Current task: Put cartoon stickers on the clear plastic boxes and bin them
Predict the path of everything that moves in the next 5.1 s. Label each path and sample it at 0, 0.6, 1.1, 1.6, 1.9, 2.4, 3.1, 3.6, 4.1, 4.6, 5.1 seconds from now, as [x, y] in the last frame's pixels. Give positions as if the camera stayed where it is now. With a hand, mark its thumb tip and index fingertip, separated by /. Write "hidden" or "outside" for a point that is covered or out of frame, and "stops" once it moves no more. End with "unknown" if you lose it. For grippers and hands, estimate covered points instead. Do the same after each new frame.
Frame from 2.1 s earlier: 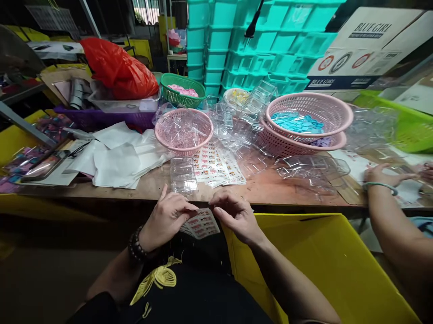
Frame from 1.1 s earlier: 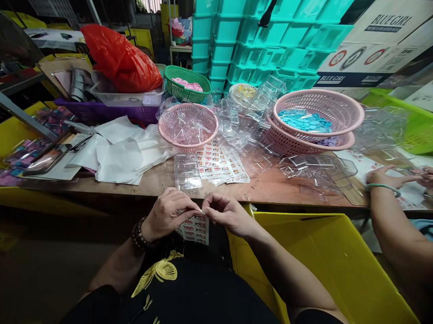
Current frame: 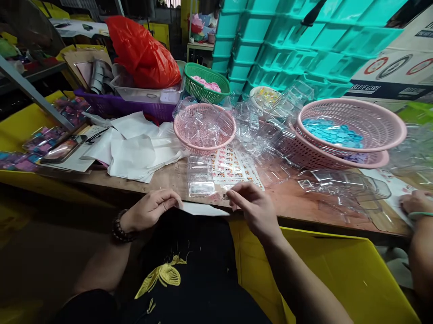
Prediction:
cartoon sticker sheet: [202, 210] [172, 228] [173, 228] [173, 229] [181, 225] [189, 217] [203, 228] [195, 228] [179, 207] [187, 196] [180, 192]
cartoon sticker: [219, 195] [200, 187] [199, 187] [201, 189] stops
cartoon sticker: hidden hidden hidden hidden hidden hidden hidden hidden [210, 160] [201, 157] [200, 157]
left hand: [179, 202]/[182, 210] [184, 195]/[189, 188] [187, 195]/[191, 182] [191, 199]/[199, 188] [190, 195]/[193, 183] [192, 220]/[183, 213] [200, 222]/[198, 221] [200, 219]/[197, 225] [171, 207]/[176, 211] [174, 181]/[174, 184] [186, 168]/[194, 157]
right hand: [225, 197]/[227, 198] [205, 181]/[210, 184] [205, 181]/[210, 185] [203, 182]/[210, 185] [194, 200]/[204, 187] [201, 213]/[205, 189] [203, 218]/[203, 219] [204, 232]/[192, 234] [219, 160]/[225, 166] [204, 152]/[212, 161] [202, 152]/[211, 160]

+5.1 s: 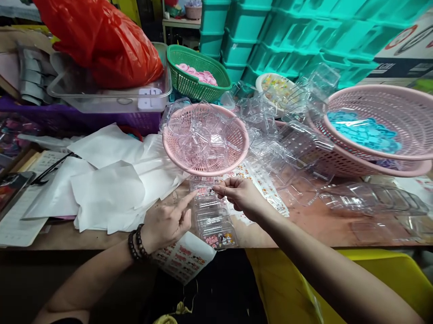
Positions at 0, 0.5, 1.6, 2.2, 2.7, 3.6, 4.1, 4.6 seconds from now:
cartoon sticker sheet: [184, 257] [184, 262] [188, 287] [202, 291] [196, 308] outside [233, 307] outside
clear plastic box: [212, 217] [212, 217] [211, 228] [226, 237] [234, 254] [236, 258] [226, 241] [221, 226]
cartoon sticker: [219, 240] [219, 240] [216, 252] hidden hidden hidden hidden hidden
left hand: [187, 210]/[196, 188] [191, 209]/[201, 190] [199, 242]/[191, 201] [216, 258]/[207, 216] [190, 265]/[184, 259] outside [212, 298]/[208, 293] [222, 306]/[217, 285]
right hand: [208, 186]/[221, 193] [208, 186]/[220, 192] [223, 228]/[221, 216] [233, 256]/[243, 223] [223, 284]/[217, 251] outside [248, 246]/[243, 231] [229, 289]/[221, 271]

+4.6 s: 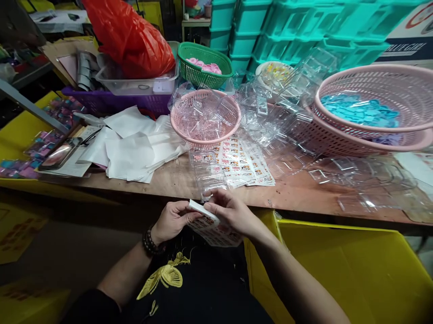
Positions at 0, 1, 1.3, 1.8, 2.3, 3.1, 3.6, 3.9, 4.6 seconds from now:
cartoon sticker sheet: [213, 227] [206, 232] [205, 231] [208, 216] [210, 209] [209, 209] [208, 210] [207, 216] [220, 216]
clear plastic box: [210, 181] [210, 181] [210, 181] [210, 181] [210, 181] [210, 181] [215, 178] [215, 181] [219, 169]
left hand: [202, 214]/[202, 211] [204, 216]/[203, 214] [202, 216]/[200, 220] [193, 195]/[197, 199] [196, 192]/[197, 195] [200, 192]/[200, 195] [194, 195]/[194, 201] [201, 197]/[199, 203] [208, 195]/[205, 202]
right hand: [206, 199]/[205, 199] [215, 212]/[211, 213] [220, 224]/[207, 226] [212, 158]/[223, 166] [207, 162]/[214, 165] [209, 168]/[214, 166] [218, 172]/[227, 172] [211, 179]/[223, 177] [222, 173]/[231, 171]

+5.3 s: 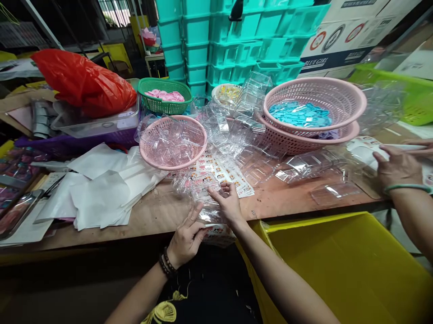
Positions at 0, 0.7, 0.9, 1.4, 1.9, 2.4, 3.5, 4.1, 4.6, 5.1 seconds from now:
cartoon sticker sheet: [218, 234] [224, 235] [223, 238] [227, 236] [167, 271] [171, 257] [192, 259] [178, 256] [176, 251] [178, 250]
clear plastic box: [210, 212] [212, 204] [212, 211] [207, 208] [167, 213] stops
clear plastic box: hidden [243, 187] [243, 187] [256, 183] [213, 210] stops
left hand: [203, 229]/[208, 230] [206, 216]/[208, 220] [204, 221]/[207, 226] [209, 217]/[208, 229] [138, 266]/[148, 259] [142, 247]/[153, 254] [169, 255]/[172, 258] [178, 267]/[179, 231] [173, 272]/[174, 231] [174, 260]/[172, 248]
right hand: [208, 188]/[219, 186] [234, 190]/[247, 172] [233, 204]/[233, 181] [261, 184]/[255, 178] [167, 217]/[160, 216] [169, 246]/[169, 232] [187, 279]/[188, 250] [190, 256]/[181, 236] [187, 263]/[185, 237] [183, 263]/[194, 257]

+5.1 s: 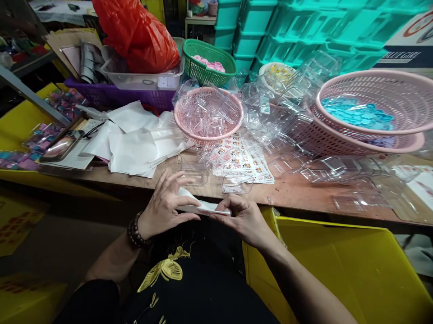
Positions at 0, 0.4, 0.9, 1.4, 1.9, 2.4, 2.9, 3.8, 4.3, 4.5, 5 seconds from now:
cartoon sticker sheet: [203, 205] [206, 211] [197, 217] [178, 217] [179, 215] [180, 221] [182, 218] [198, 199] [202, 206] [203, 204] [204, 209]
clear plastic box: [193, 174] [193, 174] [193, 174] [192, 171] [187, 172] [186, 173] [189, 174] [197, 163] stops
cartoon sticker: hidden hidden hidden [197, 153] [188, 171] [190, 176] [193, 179] hidden hidden hidden hidden
left hand: [197, 212]/[197, 203] [199, 213]/[197, 212] [192, 217]/[197, 216] [181, 171]/[177, 161] [190, 181]/[187, 169] [188, 187]/[186, 170] [187, 176]/[186, 171] [195, 192]/[190, 168] [201, 199]/[195, 178] [201, 195]/[200, 193] [204, 199]/[202, 194]
right hand: [209, 213]/[216, 214] [210, 210]/[216, 215] [218, 213]/[210, 215] [199, 153]/[204, 156] [190, 164]/[199, 170] [190, 168]/[198, 172] [211, 166]/[213, 163] [207, 195]/[206, 191] [206, 199]/[211, 206] [204, 202]/[206, 200] [210, 193]/[207, 194]

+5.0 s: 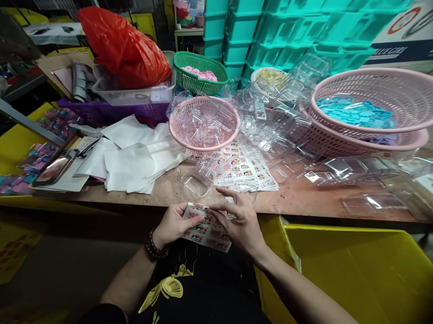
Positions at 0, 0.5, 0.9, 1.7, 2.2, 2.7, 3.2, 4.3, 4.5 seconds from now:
cartoon sticker sheet: [207, 229] [173, 243] [193, 206] [191, 200] [194, 200] [208, 228] [191, 253] [185, 258] [184, 257]
clear plastic box: [208, 167] [208, 167] [209, 167] [225, 170] [230, 164] [237, 164] [209, 204] [205, 209] [204, 209]
cartoon sticker: [201, 209] [209, 153] [220, 149] [236, 143] [253, 142] [257, 127] [218, 199] [206, 212] [205, 212]
left hand: [205, 218]/[204, 210] [167, 202]/[170, 210] [217, 174]/[203, 163] [216, 187]/[219, 153] [227, 180]/[216, 154] [227, 182]/[232, 151] [206, 200]/[211, 200] [197, 209]/[212, 213] [197, 209]/[210, 210]
right hand: [212, 210]/[208, 211] [216, 179]/[211, 154] [222, 177]/[226, 151] [231, 180]/[240, 147] [227, 181]/[235, 151] [261, 161]/[254, 128] [228, 190]/[227, 194] [214, 210]/[220, 212] [212, 210]/[219, 211]

